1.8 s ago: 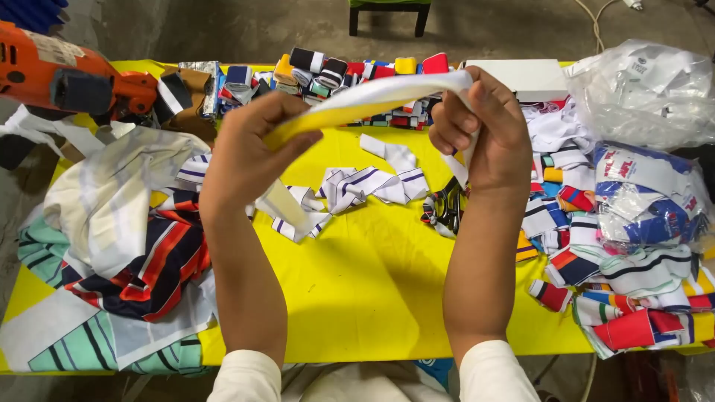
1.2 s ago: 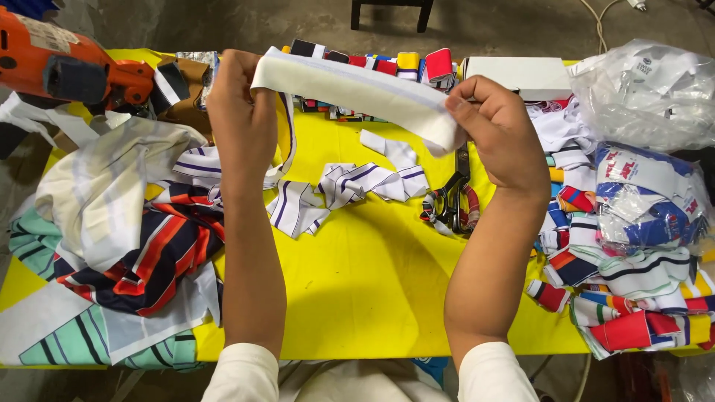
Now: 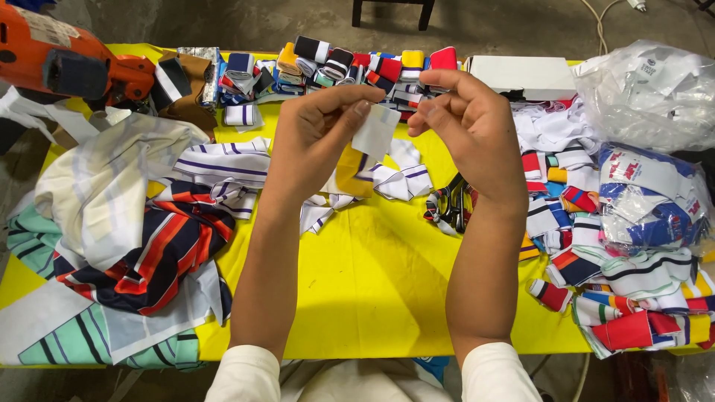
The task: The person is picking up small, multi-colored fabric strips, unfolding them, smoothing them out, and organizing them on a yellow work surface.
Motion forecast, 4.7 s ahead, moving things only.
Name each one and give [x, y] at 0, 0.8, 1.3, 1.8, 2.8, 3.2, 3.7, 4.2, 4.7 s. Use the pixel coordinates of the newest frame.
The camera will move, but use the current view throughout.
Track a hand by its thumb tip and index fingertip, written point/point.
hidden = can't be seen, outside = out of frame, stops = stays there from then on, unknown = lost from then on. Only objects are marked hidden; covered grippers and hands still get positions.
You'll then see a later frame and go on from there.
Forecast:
long yellow and white fabric strip with purple stripe: [360, 154] [364, 163] [351, 157] [379, 170] [348, 158] [359, 155] [356, 158] [376, 150] [430, 102]
left hand: [367, 104]/[383, 96] [395, 130]/[388, 85] [353, 141]/[373, 98] [368, 120]/[374, 98] [353, 121]/[353, 109] [358, 101]/[370, 88] [375, 119]/[379, 116] [401, 140]/[379, 125] [346, 123]/[351, 90]
right hand: [424, 104]/[417, 81] [400, 120]/[383, 133] [387, 139]/[387, 109] [371, 145]/[378, 134] [407, 102]/[398, 87] [392, 119]/[387, 108] [386, 118]/[383, 106] [415, 91]/[418, 87] [570, 66]/[571, 60]

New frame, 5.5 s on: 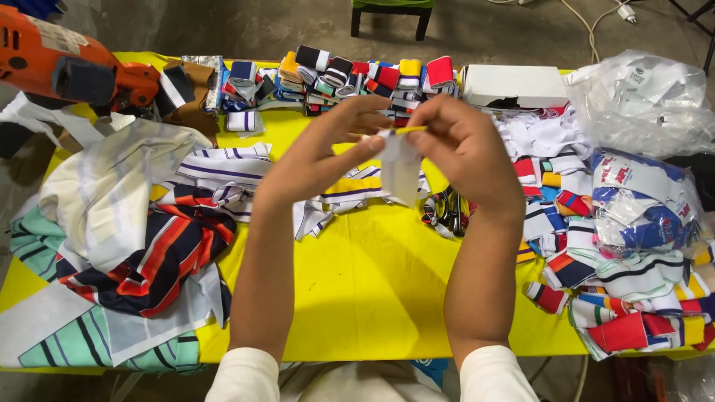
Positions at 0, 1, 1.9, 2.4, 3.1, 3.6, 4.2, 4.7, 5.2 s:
long yellow and white fabric strip with purple stripe: [399, 176] [379, 181] [380, 178] [378, 181] [382, 179] [383, 177] [385, 176] [388, 171] [386, 162]
left hand: [385, 144]/[393, 108] [370, 143]/[381, 134] [368, 143]/[376, 123] [369, 142]/[376, 120] [371, 139]/[378, 116] [369, 142]/[378, 118] [360, 139]/[380, 134] [380, 141]/[384, 123] [390, 138]/[385, 104]
right hand: [410, 136]/[409, 132] [394, 144]/[381, 136] [391, 141]/[378, 133] [387, 145]/[375, 132] [389, 144]/[379, 126] [390, 137]/[380, 124] [414, 131]/[393, 129] [393, 139]/[387, 118] [387, 119]/[382, 113]

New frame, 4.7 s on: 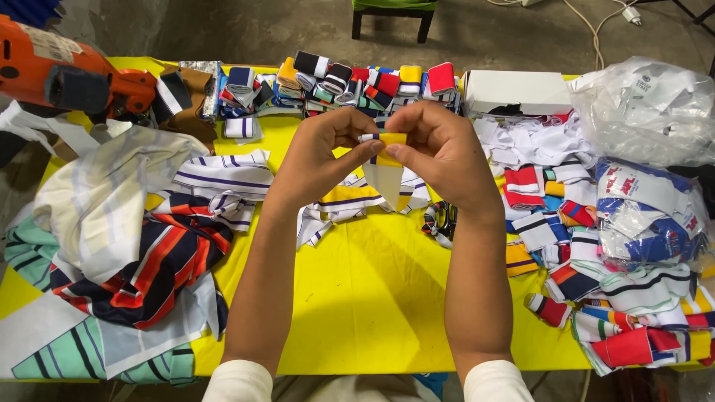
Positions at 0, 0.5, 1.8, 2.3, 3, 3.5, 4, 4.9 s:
long yellow and white fabric strip with purple stripe: [387, 182] [385, 173] [375, 198] [275, 138] [277, 133] [308, 162] [364, 170] [365, 168]
left hand: [378, 151]/[383, 132] [388, 148]/[384, 112] [372, 138]/[372, 128] [167, 69]/[172, 73] [77, 98]/[73, 84] [217, 67]/[215, 59] [364, 124]/[374, 107] [363, 132]/[367, 115]
right hand: [392, 149]/[386, 128] [386, 128]/[381, 122] [376, 150]/[377, 116] [320, 186]/[317, 182] [435, 167]/[436, 169] [426, 154]/[429, 136] [384, 136]/[383, 119] [388, 124]/[383, 118]

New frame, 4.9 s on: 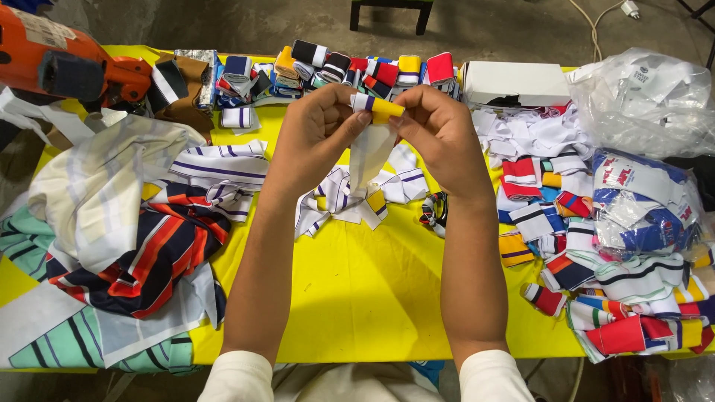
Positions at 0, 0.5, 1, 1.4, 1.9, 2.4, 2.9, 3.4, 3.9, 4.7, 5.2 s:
left hand: [365, 122]/[370, 105] [362, 130]/[377, 118] [350, 114]/[377, 106] [382, 131]/[387, 118] [373, 105]/[379, 99] [363, 104]/[374, 95] [364, 103]/[371, 93] [382, 123]/[385, 116] [385, 120]/[387, 98] [355, 104]/[384, 90] [371, 109]/[378, 98]
right hand: [391, 115]/[385, 109] [410, 124]/[393, 116] [390, 126]/[390, 116] [388, 122]/[393, 105] [388, 119]/[389, 108] [377, 119]/[373, 117] [376, 121]/[372, 112] [395, 117]/[390, 109] [385, 120]/[380, 101] [391, 124]/[391, 110] [391, 110]/[389, 96]

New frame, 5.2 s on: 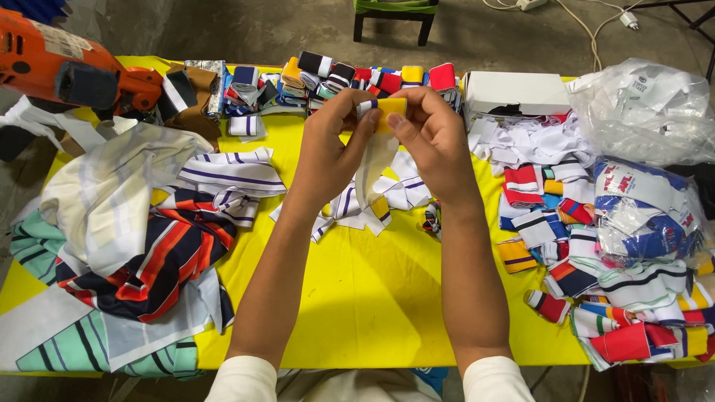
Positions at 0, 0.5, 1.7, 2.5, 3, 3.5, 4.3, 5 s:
long yellow and white fabric strip with purple stripe: [375, 160] [359, 159] [336, 141] [442, 160] [361, 245] [362, 243] [361, 253] [366, 250]
left hand: [373, 116]/[380, 106] [352, 95]/[358, 90] [319, 87]/[320, 85] [410, 202]/[420, 118] [362, 164]/[360, 149] [362, 170]/[362, 163] [347, 169]/[359, 163] [357, 162]/[361, 159]
right hand: [393, 117]/[390, 104] [354, 149]/[345, 148] [410, 118]/[414, 98] [497, 85]/[497, 72] [366, 169]/[366, 166] [367, 165]/[369, 165] [376, 168]/[364, 163] [370, 160]/[368, 154]

